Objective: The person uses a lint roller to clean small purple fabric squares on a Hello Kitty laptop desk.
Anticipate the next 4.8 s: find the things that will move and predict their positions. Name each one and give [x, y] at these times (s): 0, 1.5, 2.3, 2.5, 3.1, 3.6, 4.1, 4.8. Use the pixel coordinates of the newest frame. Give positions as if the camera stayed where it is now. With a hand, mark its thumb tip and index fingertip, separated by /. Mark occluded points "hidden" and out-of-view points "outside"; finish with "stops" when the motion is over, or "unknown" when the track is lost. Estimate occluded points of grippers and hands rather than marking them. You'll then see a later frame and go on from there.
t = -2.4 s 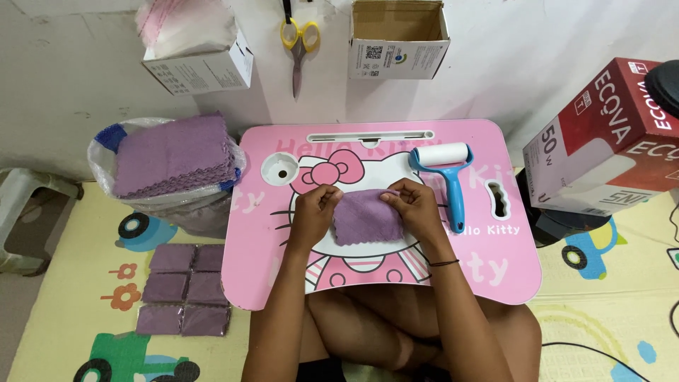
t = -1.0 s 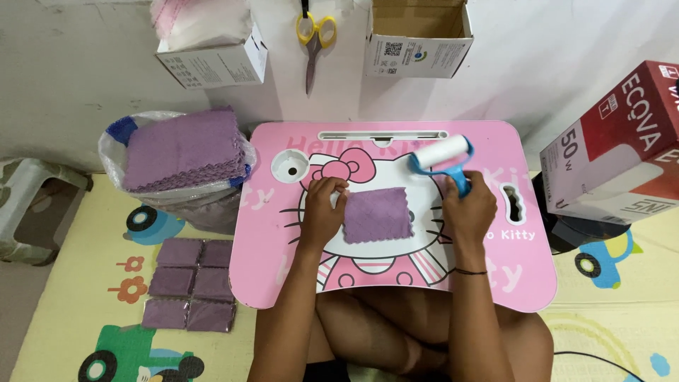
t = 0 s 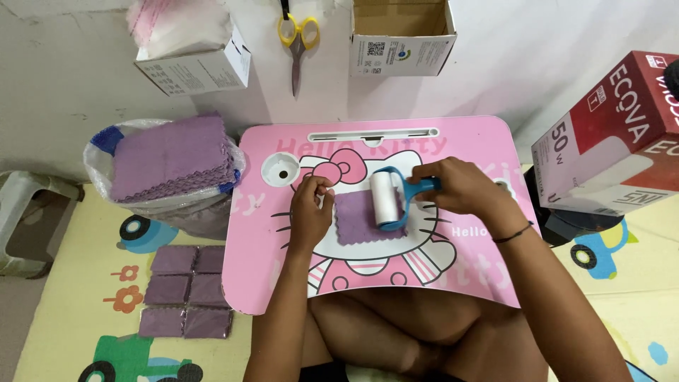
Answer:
blue lint roller: [400, 196] [414, 192] [359, 216] [393, 210] [406, 187] [396, 208] stops
purple fabric square: [363, 216] [366, 215] [380, 225] [358, 217] [368, 217] [363, 220] stops
right hand: [420, 199]/[413, 185] [435, 195]/[431, 184] [384, 217]/[376, 209] [418, 210]/[410, 200] [427, 218]/[422, 181] [403, 233]/[401, 208] [401, 252]/[399, 227] [402, 244]/[399, 219]

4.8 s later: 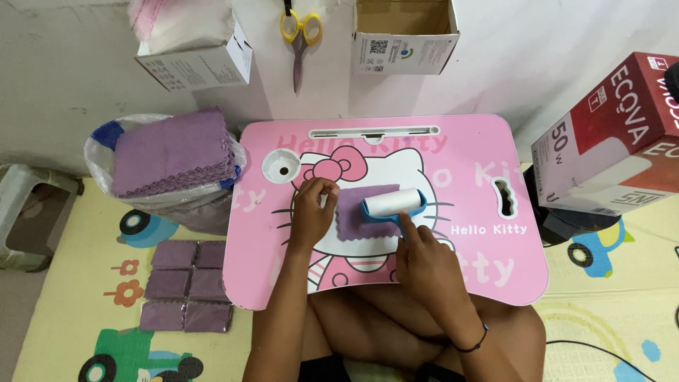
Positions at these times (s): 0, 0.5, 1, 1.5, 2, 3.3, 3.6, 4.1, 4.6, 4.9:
blue lint roller: [396, 209] [387, 206] [388, 220] [390, 224] [383, 198] [378, 203] [365, 205] [393, 203] [352, 207] [384, 204]
purple fabric square: [362, 216] [346, 214] [343, 207] [346, 208] [350, 216] [359, 228] stops
left hand: [335, 191]/[338, 192] [333, 192]/[336, 193] [332, 193]/[334, 192] [332, 195]/[333, 194] [334, 194]/[337, 196] [328, 188]/[335, 187] [321, 186]/[331, 183] [321, 188]/[331, 183] [323, 188]/[331, 183] [333, 195]/[337, 189]
right hand: [404, 241]/[401, 216] [394, 237]/[394, 212] [396, 251]/[397, 221] [400, 251]/[400, 225] [390, 229]/[390, 204] [408, 204]/[387, 195] [399, 203]/[377, 194] [426, 203]/[406, 193] [386, 211]/[365, 200] [419, 206]/[400, 195]

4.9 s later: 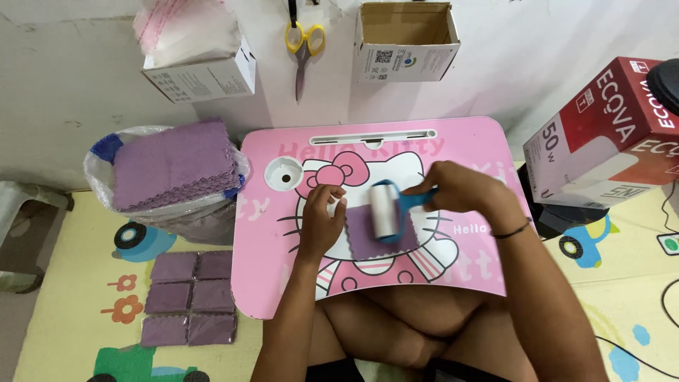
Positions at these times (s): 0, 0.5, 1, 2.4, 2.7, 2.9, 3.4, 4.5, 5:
blue lint roller: [394, 208] [411, 207] [400, 211] [425, 211] [380, 215] [371, 216] [438, 174] [432, 167] [432, 166]
purple fabric square: [379, 235] [379, 235] [379, 235] [379, 235] [379, 235] [379, 235] [380, 228] [380, 206] [381, 220]
left hand: [343, 200]/[346, 195] [347, 207]/[350, 199] [338, 198]/[345, 195] [341, 204]/[349, 202] [338, 200]/[348, 196] [339, 200]/[348, 192] [356, 210]/[358, 206] [371, 217]/[375, 211] [343, 218]/[367, 210]
right hand: [428, 209]/[408, 199] [439, 203]/[423, 195] [430, 208]/[411, 200] [466, 213]/[437, 201] [410, 215]/[391, 207] [406, 217]/[385, 208] [464, 194]/[457, 175] [447, 187]/[449, 164] [448, 187]/[449, 165]

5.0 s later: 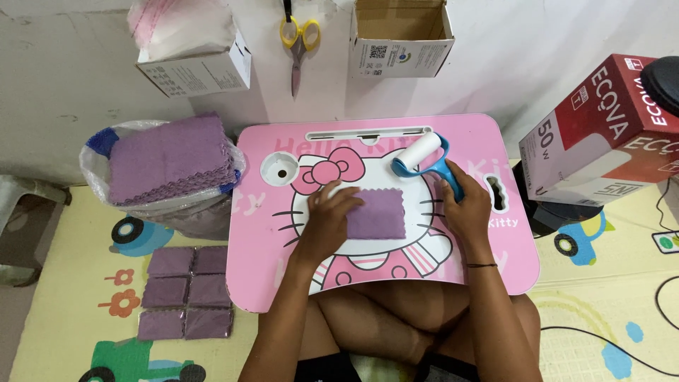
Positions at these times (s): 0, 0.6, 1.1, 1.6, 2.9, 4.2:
blue lint roller: [428, 161] [418, 179] [364, 205] [362, 204] [363, 223] [363, 211]
left hand: [339, 214]/[363, 205] [338, 210]/[347, 190] [328, 206]/[335, 182] [326, 205]/[332, 181] [325, 204]/[342, 195] [324, 205]/[334, 193]
right hand: [443, 183]/[445, 161] [442, 181]/[448, 193] [385, 201]/[395, 206] [382, 203]/[392, 211] [383, 221]/[393, 225] [379, 206]/[394, 210]

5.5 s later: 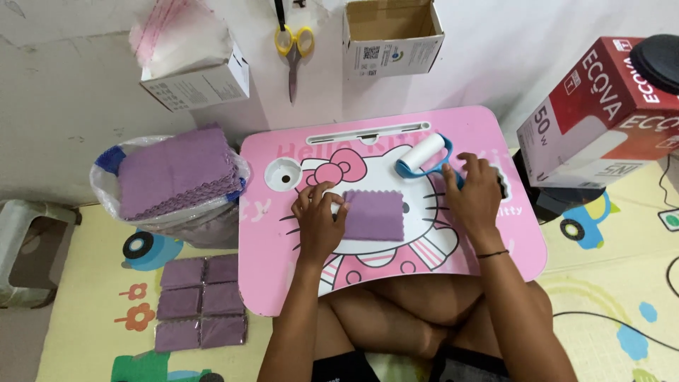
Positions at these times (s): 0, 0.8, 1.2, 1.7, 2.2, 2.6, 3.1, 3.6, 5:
purple fabric square: [373, 215] [384, 195] [383, 201] [387, 211] [385, 208] [383, 205] [385, 199] [376, 195] [376, 198]
left hand: [348, 203]/[344, 204] [360, 203]/[364, 195] [361, 202]/[364, 197] [361, 209]/[367, 195] [355, 206]/[366, 199] [348, 205]/[362, 200] [361, 206]/[364, 195] [354, 207]/[359, 189] [354, 203]/[358, 190]
right hand: [445, 167]/[458, 159] [387, 193]/[396, 200] [390, 200]/[394, 203] [394, 207]/[388, 200] [398, 204]/[388, 196] [407, 199]/[391, 195] [411, 194]/[388, 184] [395, 194]/[387, 182] [397, 198]/[388, 187]

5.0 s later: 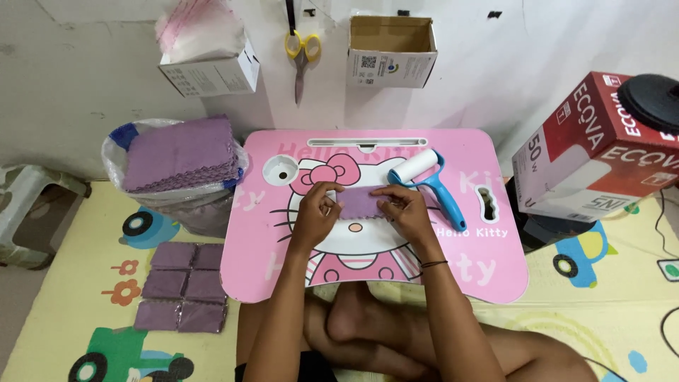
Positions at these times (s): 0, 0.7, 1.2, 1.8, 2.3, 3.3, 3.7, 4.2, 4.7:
blue lint roller: [425, 178] [425, 178] [421, 168] [385, 205] [397, 205] [359, 210] [355, 210] [409, 206] [382, 211]
purple fabric square: [361, 203] [362, 206] [365, 209] [355, 210] [359, 211] [362, 212] [362, 211] [361, 213] [352, 215]
left hand: [339, 205]/[344, 193] [336, 204]/[343, 197] [336, 209]/[343, 197] [339, 215]/[339, 203] [338, 215]/[339, 204] [320, 195]/[325, 194] [330, 199]/[331, 198] [335, 213]/[346, 193] [336, 205]/[342, 190]
right hand: [380, 205]/[373, 193] [399, 195]/[388, 186] [434, 179]/[434, 183] [405, 202]/[407, 206] [413, 204]/[417, 209] [372, 202]/[379, 205] [371, 203]/[374, 209] [430, 204]/[433, 209] [401, 208]/[405, 212]

